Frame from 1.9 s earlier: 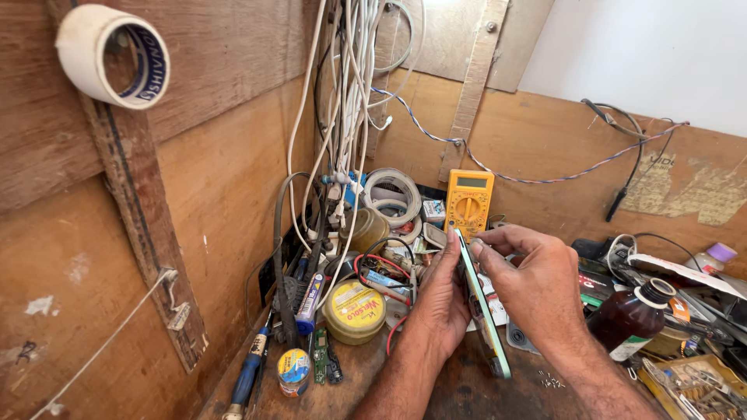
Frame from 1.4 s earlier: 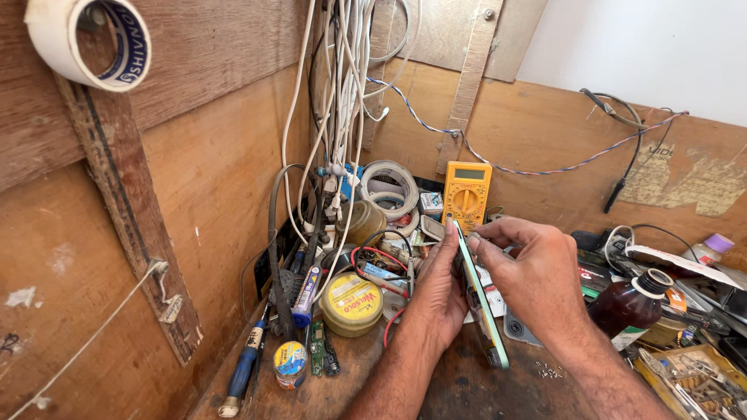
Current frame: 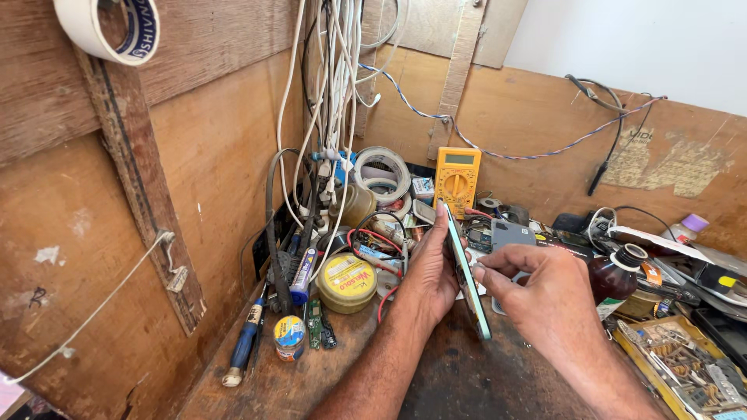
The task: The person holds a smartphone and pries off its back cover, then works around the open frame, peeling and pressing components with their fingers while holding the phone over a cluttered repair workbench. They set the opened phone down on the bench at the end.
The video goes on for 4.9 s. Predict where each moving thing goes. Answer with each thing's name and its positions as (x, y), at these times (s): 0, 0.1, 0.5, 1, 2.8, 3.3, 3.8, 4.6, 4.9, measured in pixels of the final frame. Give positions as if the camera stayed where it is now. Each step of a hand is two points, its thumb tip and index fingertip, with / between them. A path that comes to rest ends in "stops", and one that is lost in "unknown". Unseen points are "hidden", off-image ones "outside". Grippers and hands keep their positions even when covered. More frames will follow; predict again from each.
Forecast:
mint-green smartphone: (465, 271) (464, 270) (462, 270) (451, 273) (464, 249) (453, 219) (461, 234) (453, 234) (454, 232)
small thin plastic pry pick: (472, 268) (472, 274) (481, 303) (472, 316) (515, 303) hidden hidden (479, 284) (482, 282)
left hand: (436, 208)/(451, 231) (436, 208)/(453, 231) (435, 207)/(452, 232) (429, 210)/(452, 226) (471, 228)/(475, 222) (473, 217)/(440, 204) (475, 235)/(475, 237) (466, 229)/(463, 218) (469, 230)/(464, 216)
right hand: (476, 268)/(483, 266) (476, 273)/(485, 273) (489, 306)/(498, 302) (479, 319)/(485, 312) (521, 312)/(523, 294) unknown

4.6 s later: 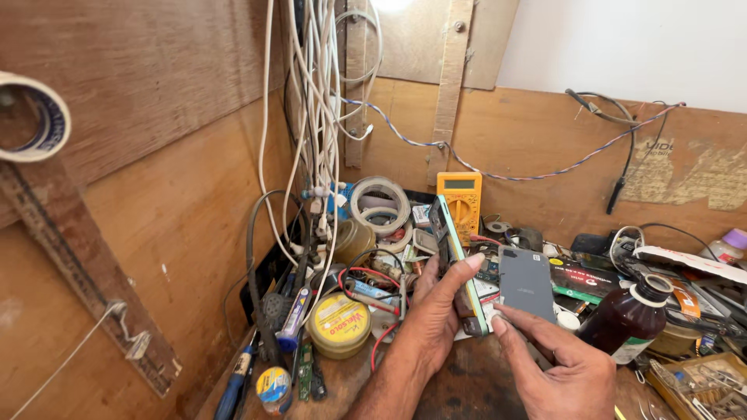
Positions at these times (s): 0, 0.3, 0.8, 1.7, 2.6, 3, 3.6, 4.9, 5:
mint-green smartphone: (460, 265) (461, 264) (458, 263) (460, 264) (463, 281) (460, 283) (461, 283) (459, 291) (459, 291)
left hand: (471, 261)/(470, 247) (475, 262)/(472, 245) (472, 261)/(470, 246) (473, 261)/(472, 246) (451, 243)/(474, 277) (446, 240)/(471, 279) (447, 239)/(471, 279) (439, 234)/(468, 253) (439, 235)/(470, 254)

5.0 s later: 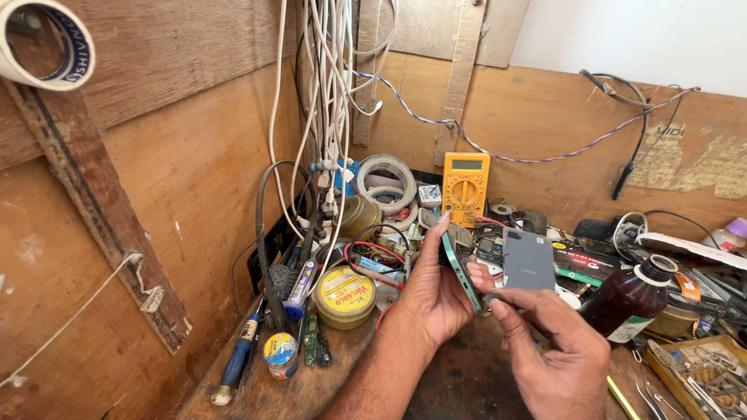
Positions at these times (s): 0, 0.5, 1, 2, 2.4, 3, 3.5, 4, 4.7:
mint-green smartphone: (461, 271) (462, 271) (462, 271) (466, 270) (467, 267) (464, 268) (466, 263) (470, 257) (480, 258)
small thin plastic pry pick: (489, 300) (486, 301) (485, 302) (486, 300) (490, 298) (487, 299) (487, 296) (526, 282) (544, 287)
left hand: (444, 215)/(473, 234) (443, 216)/(472, 238) (444, 215)/(469, 245) (448, 216)/(471, 252) (447, 216)/(472, 245) (447, 217)/(469, 249) (450, 218)/(473, 246) (461, 220)/(478, 251) (479, 262)/(476, 237)
right hand: (498, 307)/(497, 291) (497, 307)/(498, 291) (496, 308)/(498, 291) (496, 308)/(500, 296) (500, 306)/(501, 292) (495, 309)/(495, 297) (500, 302)/(499, 286) (530, 291)/(530, 286) (541, 296)/(542, 284)

